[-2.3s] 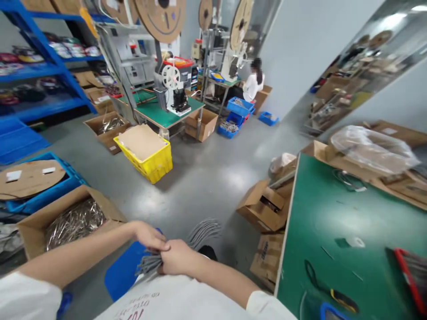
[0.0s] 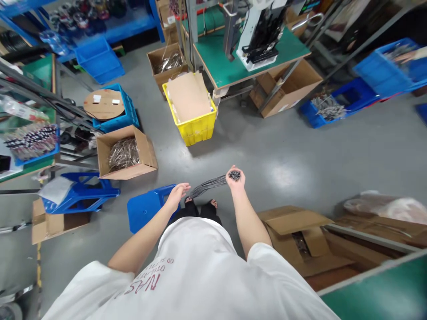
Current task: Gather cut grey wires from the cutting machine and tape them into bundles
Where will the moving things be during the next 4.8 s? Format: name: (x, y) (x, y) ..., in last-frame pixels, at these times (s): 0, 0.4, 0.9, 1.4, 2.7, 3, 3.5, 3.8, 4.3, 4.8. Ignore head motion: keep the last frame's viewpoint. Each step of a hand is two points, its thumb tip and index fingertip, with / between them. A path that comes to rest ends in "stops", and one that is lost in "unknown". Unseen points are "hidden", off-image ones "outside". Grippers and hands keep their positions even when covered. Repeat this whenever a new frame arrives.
bundle of grey wires: (215, 182) (271, 162) (257, 157) (200, 195) (221, 184) (202, 191) (248, 178) (266, 171) (224, 182) (209, 193)
left hand: (185, 185)/(189, 185) (183, 170)/(192, 169) (193, 166)/(198, 157) (156, 195)/(164, 192) (162, 189)/(170, 186) (161, 193)/(169, 192) (187, 178)/(194, 178) (198, 167)/(208, 167) (166, 183)/(172, 178) (166, 183)/(174, 181)
right hand: (237, 169)/(240, 168) (265, 159)/(269, 159) (243, 167)/(248, 165) (228, 175)/(230, 172) (240, 176)/(242, 172) (232, 179)/(232, 175) (254, 174)/(258, 173) (221, 174)/(225, 173) (243, 176)/(245, 172) (240, 178)/(242, 177)

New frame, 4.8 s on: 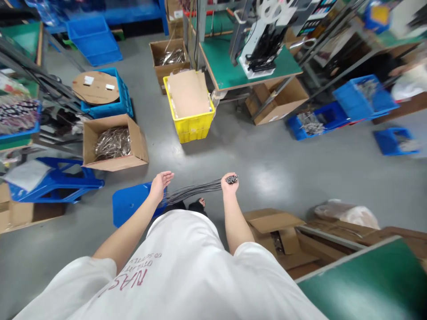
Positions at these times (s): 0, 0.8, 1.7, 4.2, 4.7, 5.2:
bundle of grey wires: (204, 188) (263, 149) (277, 172) outside outside outside
left hand: (163, 174)/(171, 173) (214, 159)/(223, 154) (233, 160)/(236, 160) outside (396, 312)/(398, 315) (390, 314)/outside
right hand: (234, 175)/(236, 175) (231, 167)/(234, 166) (292, 169)/(294, 168) outside outside outside

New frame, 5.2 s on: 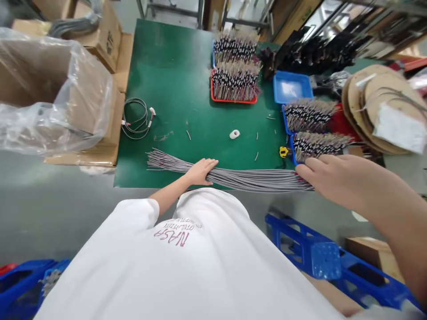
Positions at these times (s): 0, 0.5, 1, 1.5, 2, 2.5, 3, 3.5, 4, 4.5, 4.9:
bundle of grey wires: (230, 179) (222, 175) (217, 172) (215, 172) (214, 170) (209, 168) (205, 175) (206, 176) (206, 177) stops
small white tape roll: (234, 134) (234, 134) (234, 134) (234, 134) (234, 134) (188, 180) (202, 183) (202, 184) (203, 185) (204, 187) (208, 170)
left hand: (208, 180)/(213, 162) (213, 175)/(214, 172) (213, 174)/(213, 172) (208, 173)/(208, 172) (240, 141)/(240, 130) (192, 175)/(189, 171) (206, 181)/(205, 178) (202, 185)/(204, 183) (203, 186)/(204, 184) (204, 185)/(206, 183) (211, 168)/(210, 170)
right hand: (315, 175)/(311, 180) (275, 179)/(270, 174) (219, 179)/(218, 178) (215, 180)/(214, 179) (216, 178)/(214, 176) (214, 175)/(216, 175) (212, 184)/(209, 182) (212, 185)/(210, 184) stops

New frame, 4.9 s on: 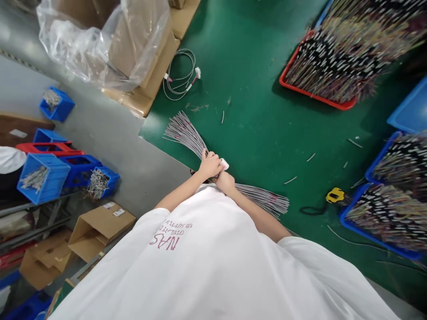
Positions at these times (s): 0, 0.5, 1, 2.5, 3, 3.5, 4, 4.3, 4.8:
small white tape roll: (223, 164) (219, 168) (208, 183) (218, 164) (225, 171) (208, 182) (223, 171) (221, 164) (216, 167)
left hand: (225, 165)/(224, 165) (212, 174)/(213, 163) (208, 181)/(212, 180) (215, 164)/(214, 161) (221, 167)/(226, 162) (211, 177)/(212, 177) (222, 163)/(223, 167) (227, 155)/(226, 158) (213, 171)/(215, 159)

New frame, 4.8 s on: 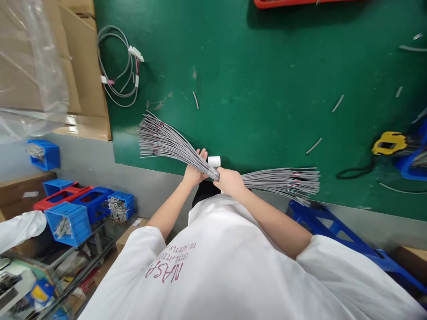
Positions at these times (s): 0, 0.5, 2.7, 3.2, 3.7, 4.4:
bundle of grey wires: (216, 174) (220, 173) (224, 187) (256, 254) (289, 319) outside
small white tape roll: (214, 162) (208, 180) (201, 235) hidden hidden hidden
left hand: (210, 171)/(208, 157) (212, 179)/(212, 181) (231, 209)/(219, 212) unknown
right hand: (217, 181)/(218, 176) (218, 181)/(218, 172) (226, 198)/(229, 197) unknown

